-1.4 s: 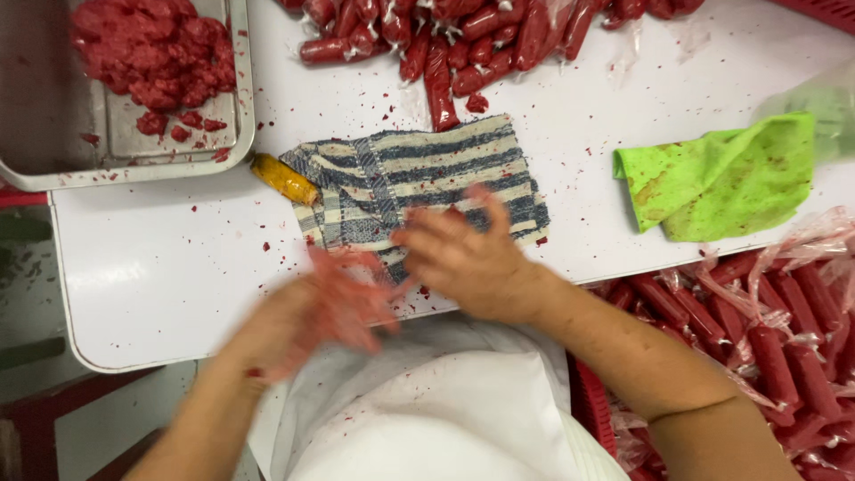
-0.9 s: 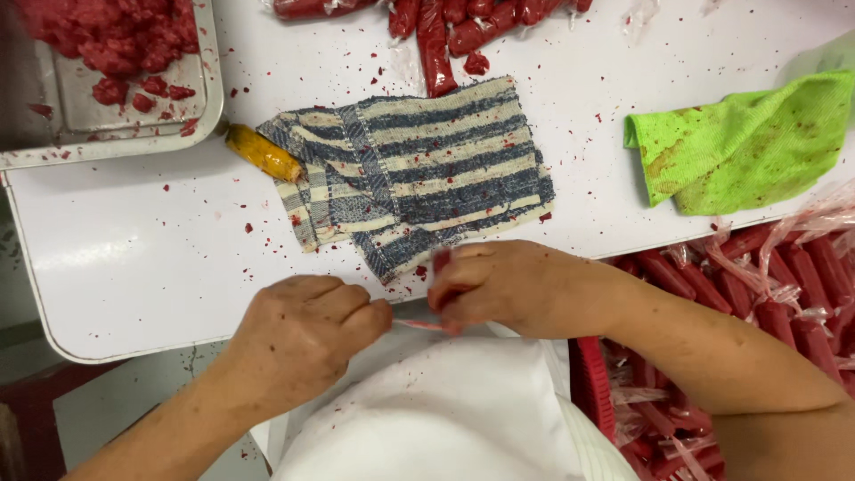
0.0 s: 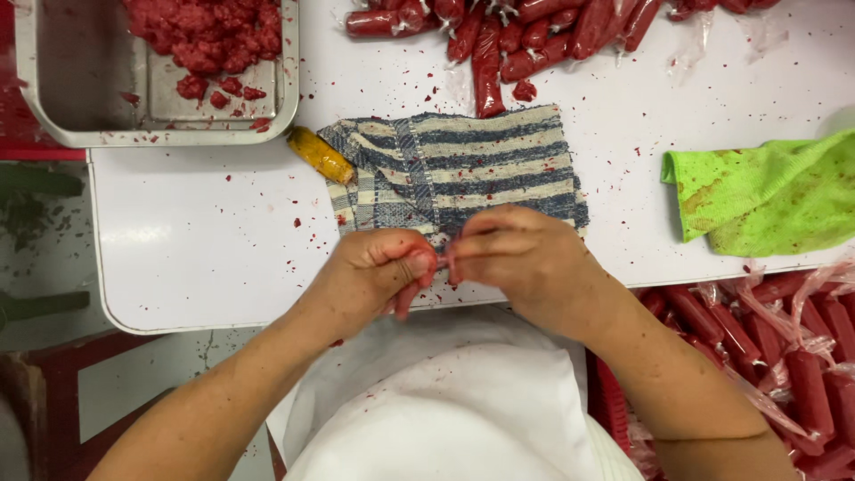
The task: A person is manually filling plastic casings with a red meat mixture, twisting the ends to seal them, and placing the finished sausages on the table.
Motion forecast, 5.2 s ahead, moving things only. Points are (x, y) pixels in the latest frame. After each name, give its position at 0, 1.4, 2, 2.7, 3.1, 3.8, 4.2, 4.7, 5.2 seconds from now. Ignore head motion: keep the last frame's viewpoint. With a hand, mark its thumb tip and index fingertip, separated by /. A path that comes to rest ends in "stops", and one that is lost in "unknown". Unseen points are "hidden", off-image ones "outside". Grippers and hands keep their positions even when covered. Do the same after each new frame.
yellow-handled pricking tool: (321, 155) (435, 240) (368, 208) stops
red sausage in plastic casing: (450, 257) (489, 216) (475, 240) (466, 237) (496, 290) hidden hidden hidden hidden
red sausage in plastic casing: hidden hidden hidden hidden hidden hidden (501, 176) (445, 249) (443, 232)
left hand: (430, 260)/(434, 280) (422, 262)/(427, 230) (491, 277)/(475, 232) (484, 273)/(463, 215) (484, 259)/(494, 256) outside (513, 166)/(525, 160) (414, 242)/(440, 138) (443, 130)/(458, 160)
right hand: (464, 275)/(452, 282) (518, 204)/(521, 198) (492, 251)/(470, 254) (475, 245)/(499, 201) (493, 280)/(473, 265) unknown

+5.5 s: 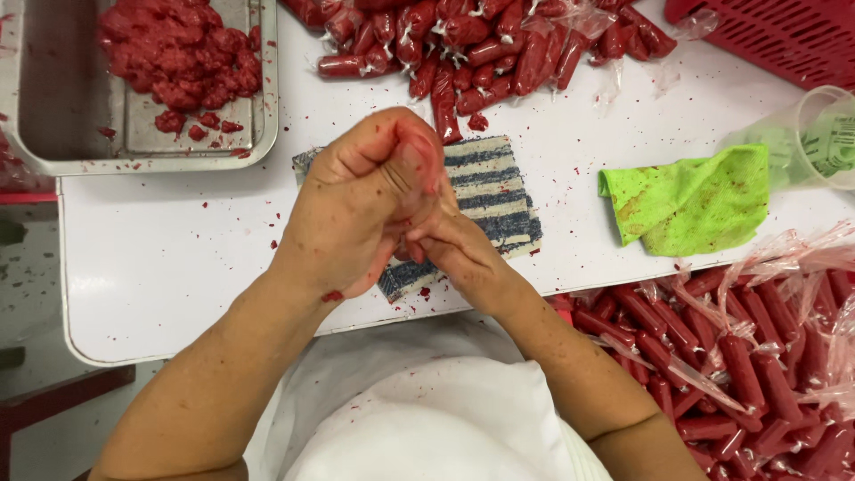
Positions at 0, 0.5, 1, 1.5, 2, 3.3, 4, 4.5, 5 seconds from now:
red sausage in plastic casing: (413, 247) (406, 246) (404, 259) (441, 373) (406, 208) (446, 238) (478, 247) hidden hidden
left hand: (423, 159)/(432, 183) (379, 154)/(388, 187) (374, 320)/(394, 344) (390, 356)/(391, 375) (432, 274)/(435, 299) (463, 298)/(455, 257) (460, 174)/(448, 171) (459, 72)/(439, 72) (451, 214)/(452, 167)
right hand: (431, 244)/(414, 258) (428, 234)/(418, 262) (385, 315)/(381, 317) (450, 370)/(439, 379) (439, 257)/(431, 260) (445, 244)/(452, 221) (476, 208)/(456, 242) (661, 87)/(637, 113) (448, 194)/(428, 207)

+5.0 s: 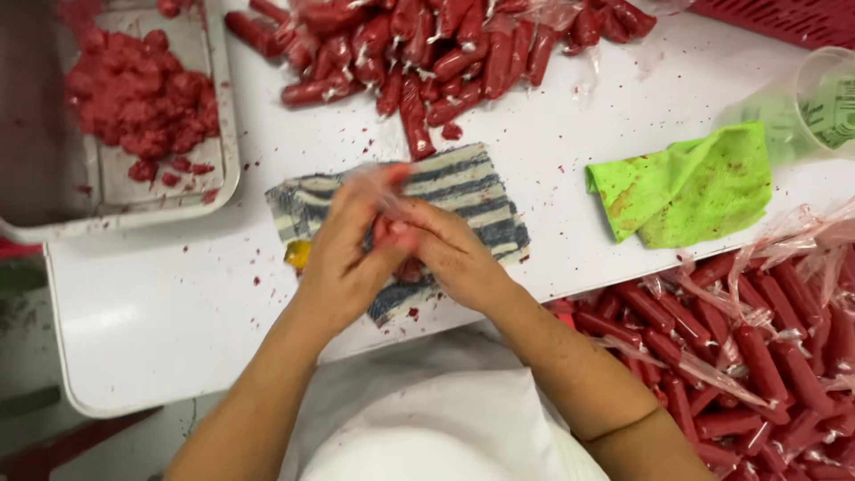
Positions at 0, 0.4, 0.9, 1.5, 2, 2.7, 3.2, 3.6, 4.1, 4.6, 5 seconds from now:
red sausage in plastic casing: (401, 251) (405, 259) (362, 292) (326, 344) (141, 385) (377, 280) (437, 253) (431, 365) (392, 227) (415, 277) (432, 242)
left hand: (420, 236)/(418, 185) (422, 257)/(414, 219) (389, 299)/(373, 317) (335, 353)/(332, 362) (141, 397)/(187, 411) (356, 220)/(383, 235) (347, 318)/(403, 341) (391, 358)/(400, 370) (425, 277)/(433, 300) (438, 329)/(419, 271) (450, 300)/(423, 261)
right hand: (421, 211)/(402, 225) (429, 217)/(437, 229) (392, 284)/(384, 265) (328, 297)/(347, 297) (106, 153)/(12, 75) (382, 268)/(381, 288) (397, 302)/(404, 310) (452, 370)/(446, 386) (431, 255)/(420, 266) (423, 286)/(423, 297) (424, 252)/(427, 237)

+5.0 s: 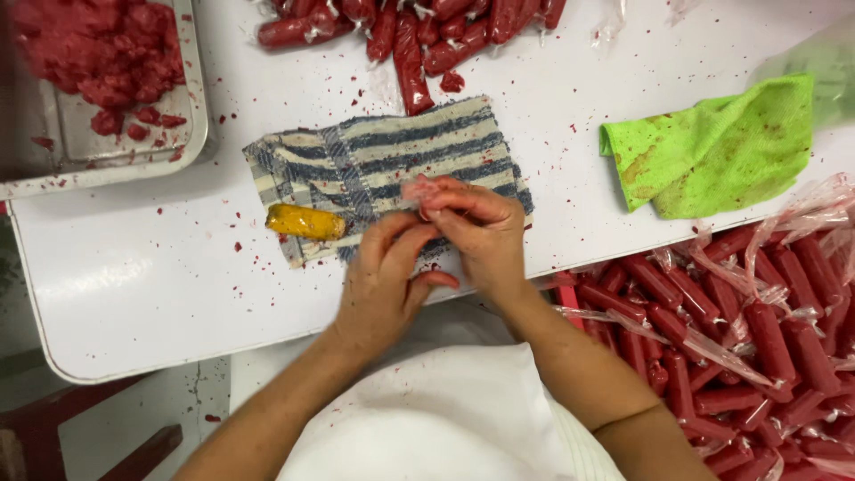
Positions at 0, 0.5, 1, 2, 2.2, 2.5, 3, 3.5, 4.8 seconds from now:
red sausage in plastic casing: hidden hidden hidden (378, 248) (379, 230) (362, 251) (381, 268) (361, 312) (411, 220)
left hand: (449, 272)/(420, 230) (415, 244)/(418, 245) (422, 59)/(413, 22) (393, 195)/(387, 128) (316, 167)/(360, 198) (300, 292)/(324, 293) (376, 359)/(375, 380) (375, 283)/(395, 281) (413, 231)/(390, 188)
right hand: (422, 220)/(425, 204) (441, 249)/(407, 223) unknown

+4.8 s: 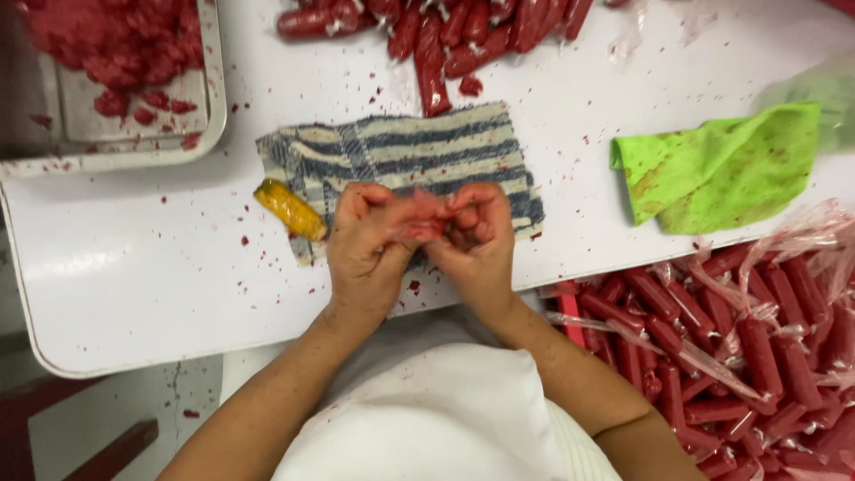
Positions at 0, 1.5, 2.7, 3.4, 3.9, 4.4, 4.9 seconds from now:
steel tray of red meat: (91, 53) (91, 53) (91, 53) (91, 53) (91, 53) (91, 53) outside
red sausage in plastic casing: hidden (465, 212) (390, 288) (212, 394) (226, 321) (335, 201) (271, 288)
left hand: (430, 236)/(409, 192) (468, 219)/(456, 144) (419, 305)/(386, 311) (266, 391)/(259, 399) (214, 297)/(257, 294) (337, 245)/(298, 176) (200, 272)/(223, 269)
right hand: (420, 232)/(451, 208) (508, 143)/(490, 168) (427, 264)/(431, 281) (339, 232)/(315, 237) (178, 244)/(138, 243) (378, 160)/(367, 193) outside

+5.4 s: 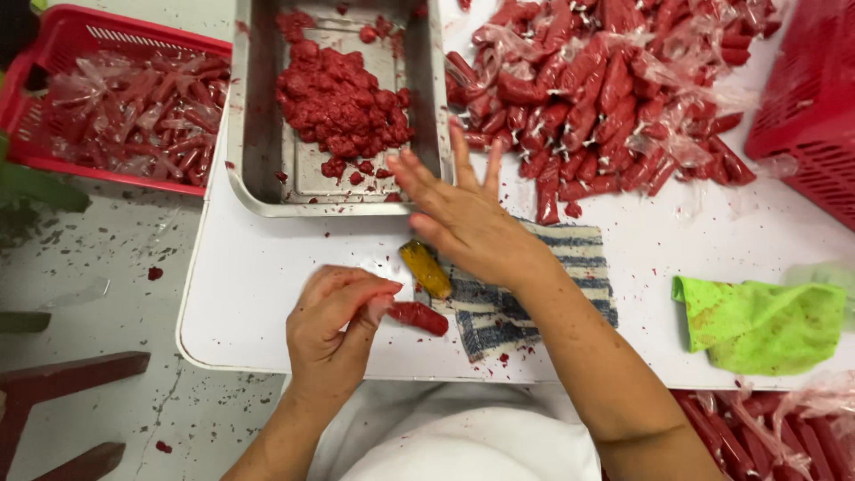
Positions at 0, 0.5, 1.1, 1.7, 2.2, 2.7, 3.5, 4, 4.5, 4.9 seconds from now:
steel tray of red meat: (338, 87) (364, 123) (364, 123) (364, 123) (364, 123) (364, 123) (371, 89) (322, 77) stops
red sausage in plastic casing: (417, 317) (529, 299) (511, 315) (522, 292) (535, 327) (555, 296) hidden hidden hidden hidden
red sausage in plastic casing: (548, 192) (548, 192) (548, 192) (548, 192) (548, 192) (548, 192) (548, 192) (518, 189) (557, 188) (535, 246)
left hand: (387, 304)/(397, 293) (538, 287)/(545, 288) (471, 383)/(469, 406) (533, 349)/(536, 367) (551, 375)/(539, 323) (571, 302)/(579, 290) (430, 203)/(449, 186) (466, 253)/(474, 235) (499, 285)/(497, 250) (515, 232)/(522, 222)
right hand: (414, 226)/(395, 165) (522, 298)/(490, 294) (485, 362)/(477, 364) (559, 329)/(543, 331) (535, 340)/(531, 347) (535, 305)/(564, 291) unknown

